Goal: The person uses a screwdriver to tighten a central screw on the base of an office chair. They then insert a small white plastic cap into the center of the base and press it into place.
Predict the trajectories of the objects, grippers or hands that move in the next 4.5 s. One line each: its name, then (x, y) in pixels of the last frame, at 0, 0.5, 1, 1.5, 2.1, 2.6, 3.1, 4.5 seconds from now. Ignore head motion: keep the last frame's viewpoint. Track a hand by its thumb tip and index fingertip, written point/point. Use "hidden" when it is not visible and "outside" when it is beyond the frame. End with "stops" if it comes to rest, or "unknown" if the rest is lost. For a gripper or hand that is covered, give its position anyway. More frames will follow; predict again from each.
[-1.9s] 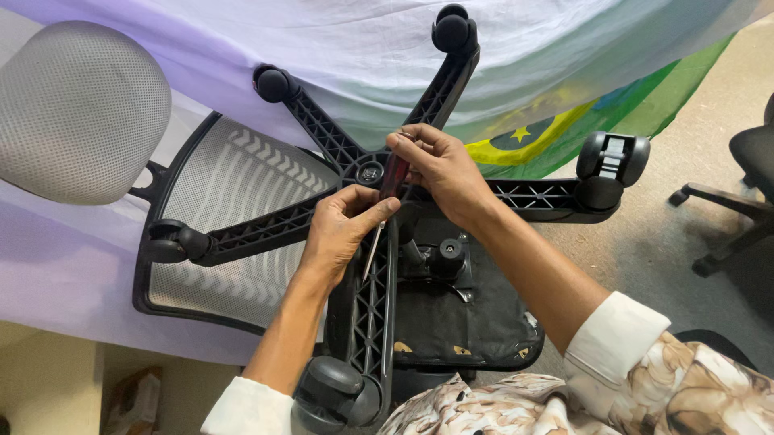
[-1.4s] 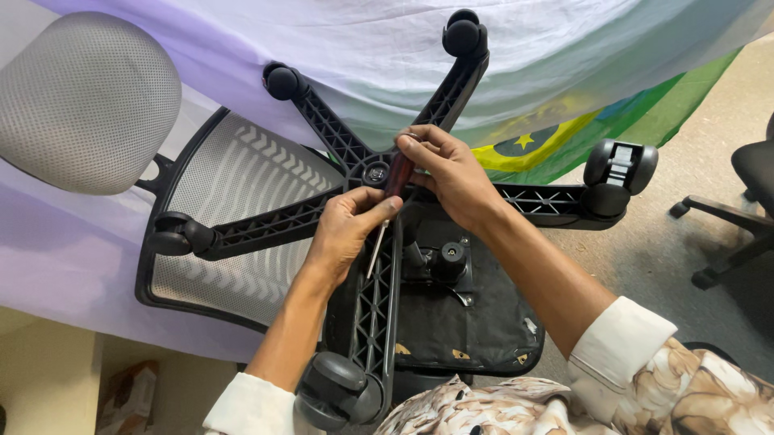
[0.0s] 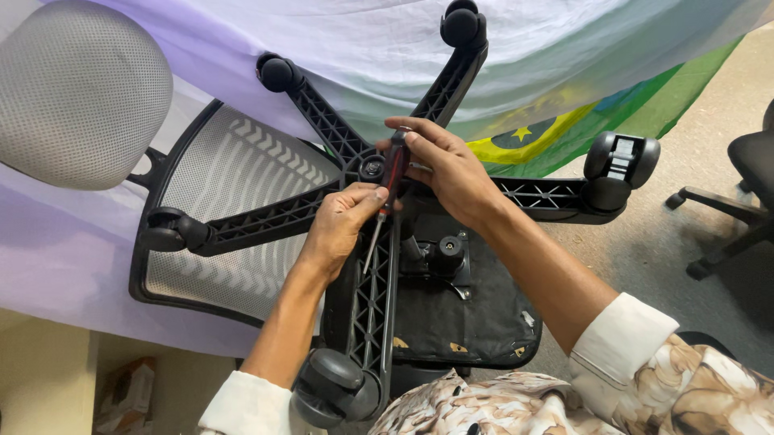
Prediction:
red-handled screwdriver: (391, 186) (391, 184) (387, 186) (389, 192) (389, 187) (389, 187) (407, 158) (406, 217)
left hand: (384, 194)/(396, 207) (382, 189)/(398, 199) (383, 188)/(400, 197) (373, 189)/(390, 186) (391, 208)/(382, 194) (391, 205)/(384, 192) (392, 198)/(401, 165) (401, 214)/(408, 165)
right hand: (414, 137)/(392, 129) (414, 139)/(394, 125) (413, 139)/(391, 133) (409, 142)/(396, 110) (399, 145)/(390, 128) (396, 144)/(388, 134) (429, 133)/(411, 100) (405, 226)/(384, 195)

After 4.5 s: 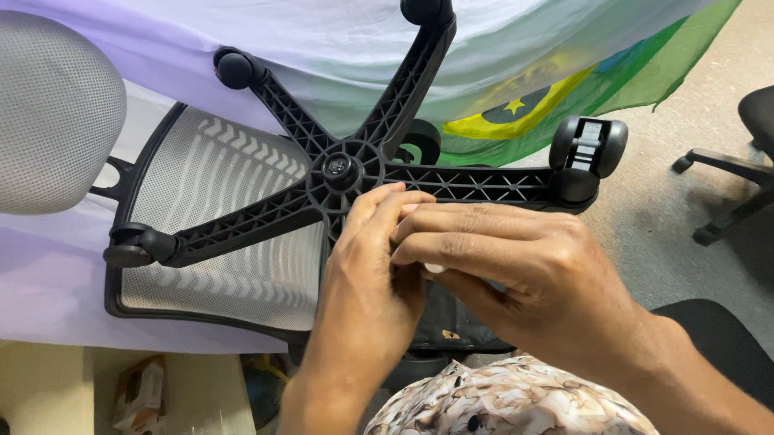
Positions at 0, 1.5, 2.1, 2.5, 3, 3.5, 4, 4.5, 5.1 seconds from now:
red-handled screwdriver: (428, 266) (420, 235) (421, 218) (426, 224) (407, 226) (400, 243) (439, 181) (448, 157) (449, 156)
black five-legged wheeled chair base: (341, 170) (341, 170) (341, 170) (341, 170) (341, 170) (349, 169) (361, 171) (347, 178) (323, 257)
left hand: (414, 252)/(423, 193) (416, 238)/(398, 189) (413, 225)/(395, 182) (432, 234)/(409, 188) (420, 238)/(401, 195) (377, 236)/(331, 178) (339, 243)/(335, 219) (310, 235)/(300, 212) (446, 192)/(431, 143)
right hand: (431, 281)/(403, 247) (437, 273)/(403, 213) (434, 246)/(389, 211) (422, 260)/(409, 206) (403, 266)/(381, 200) (401, 274)/(380, 227) (456, 208)/(432, 172) (464, 178)/(451, 132) (458, 190)/(449, 139)

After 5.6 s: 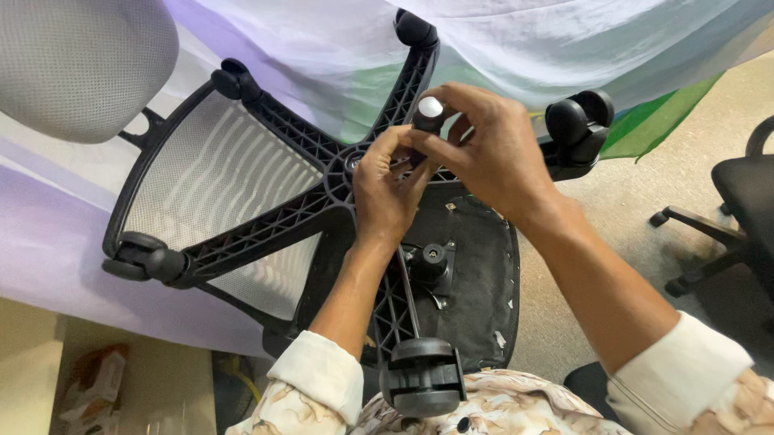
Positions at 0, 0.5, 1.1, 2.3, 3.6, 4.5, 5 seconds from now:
red-handled screwdriver: (423, 129) (429, 122) (409, 102) (403, 118) (404, 119) (411, 125) (407, 138)
left hand: (440, 157)/(428, 136) (436, 162)/(436, 140) (413, 144)/(423, 122) (414, 146)/(402, 130) (426, 134)/(417, 108) (436, 145)/(400, 120) (423, 155)/(407, 130)
right hand: (413, 138)/(420, 102) (417, 137)/(413, 101) (398, 114)/(392, 65) (380, 132)/(393, 77) (411, 110)/(393, 94) (392, 115)/(410, 95) (403, 121)/(393, 102)

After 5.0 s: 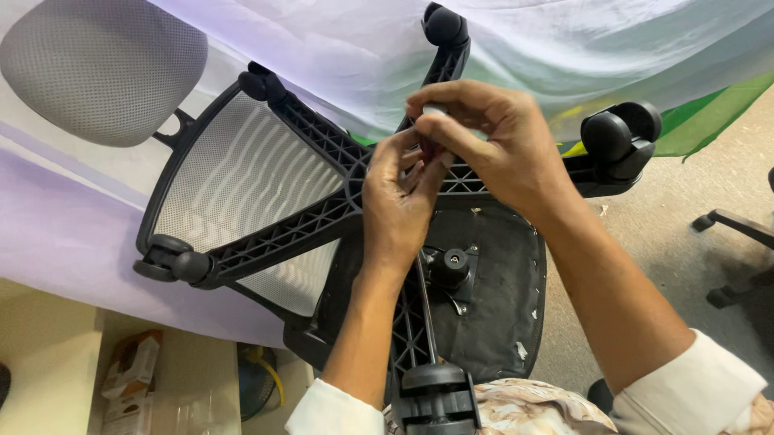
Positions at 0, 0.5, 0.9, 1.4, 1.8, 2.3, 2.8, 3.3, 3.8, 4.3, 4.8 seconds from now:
red-handled screwdriver: (429, 135) (418, 115) (418, 113) (420, 116) (421, 118) (418, 118) (429, 111) (427, 111) (422, 109) (424, 106) (427, 113)
left hand: (446, 153)/(431, 126) (439, 118)/(413, 92) (428, 121)/(414, 95) (469, 132)/(409, 87) (460, 151)/(385, 88) (466, 139)/(406, 86) (446, 115)/(424, 84) (442, 112)/(434, 86) (443, 107)/(439, 81) (444, 107)/(431, 82) (427, 116)/(440, 87)
right hand: (425, 119)/(415, 99) (417, 141)/(409, 113) (419, 139)/(407, 114) (421, 140)/(409, 116) (424, 143)/(412, 111) (418, 145)/(412, 111) (418, 136)/(433, 113) (414, 140)/(416, 116) (414, 144)/(414, 120) (420, 147)/(421, 112) (428, 153)/(415, 123)

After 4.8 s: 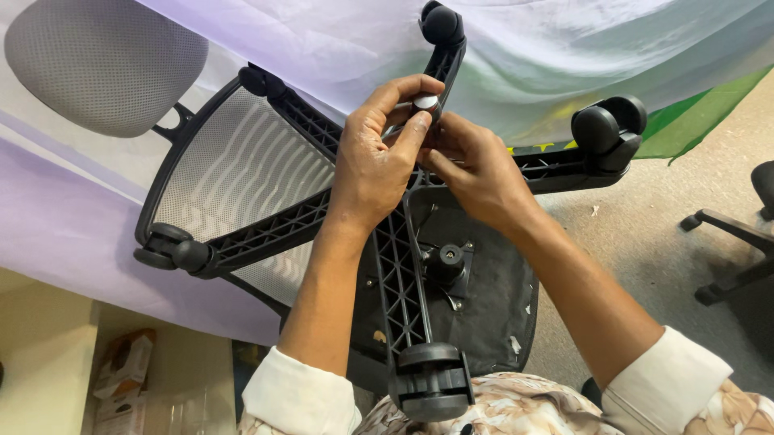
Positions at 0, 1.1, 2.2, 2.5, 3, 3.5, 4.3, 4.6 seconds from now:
red-handled screwdriver: (426, 114) (422, 125) (383, 146) (377, 152) (361, 140) (383, 139) stops
left hand: (425, 116)/(438, 88) (408, 108)/(436, 79) (373, 140)/(393, 108) (412, 162)/(357, 101) (379, 147)/(363, 114) (403, 145)/(380, 93) (403, 143)/(387, 119) (400, 141)/(387, 121)
right hand: (426, 152)/(415, 123) (415, 150)/(418, 130) (382, 176)/(386, 158) (385, 178)/(385, 160) (375, 180)/(372, 156) (383, 177)/(372, 142) (390, 177)/(400, 148) (387, 182)/(388, 147)

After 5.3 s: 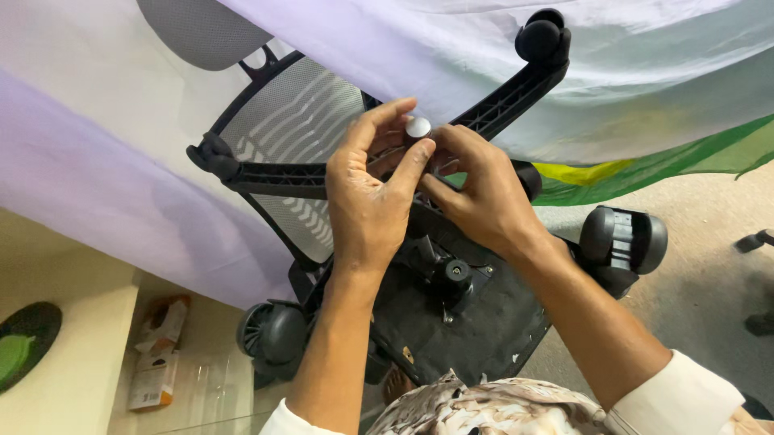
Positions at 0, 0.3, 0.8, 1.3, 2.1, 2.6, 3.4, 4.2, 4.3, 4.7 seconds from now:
red-handled screwdriver: (416, 135) (406, 144) (406, 138) (410, 133) (442, 142) (420, 142) (410, 129) (414, 151) (424, 144) (415, 149)
left hand: (427, 146)/(414, 107) (429, 147)/(411, 120) (426, 148)/(412, 119) (416, 140)/(420, 104) (458, 143)/(444, 108) (433, 139)/(413, 113) (413, 133)/(407, 108) (442, 146)/(422, 119) (446, 143)/(418, 100) (436, 150)/(424, 118)
right hand: (420, 175)/(422, 142) (414, 179)/(415, 149) (417, 178)/(418, 149) (422, 178)/(418, 143) (429, 171)/(434, 158) (426, 185)/(428, 162) (414, 177)/(413, 154) (419, 185)/(421, 151) (423, 181)/(419, 145) (416, 178)/(426, 153)

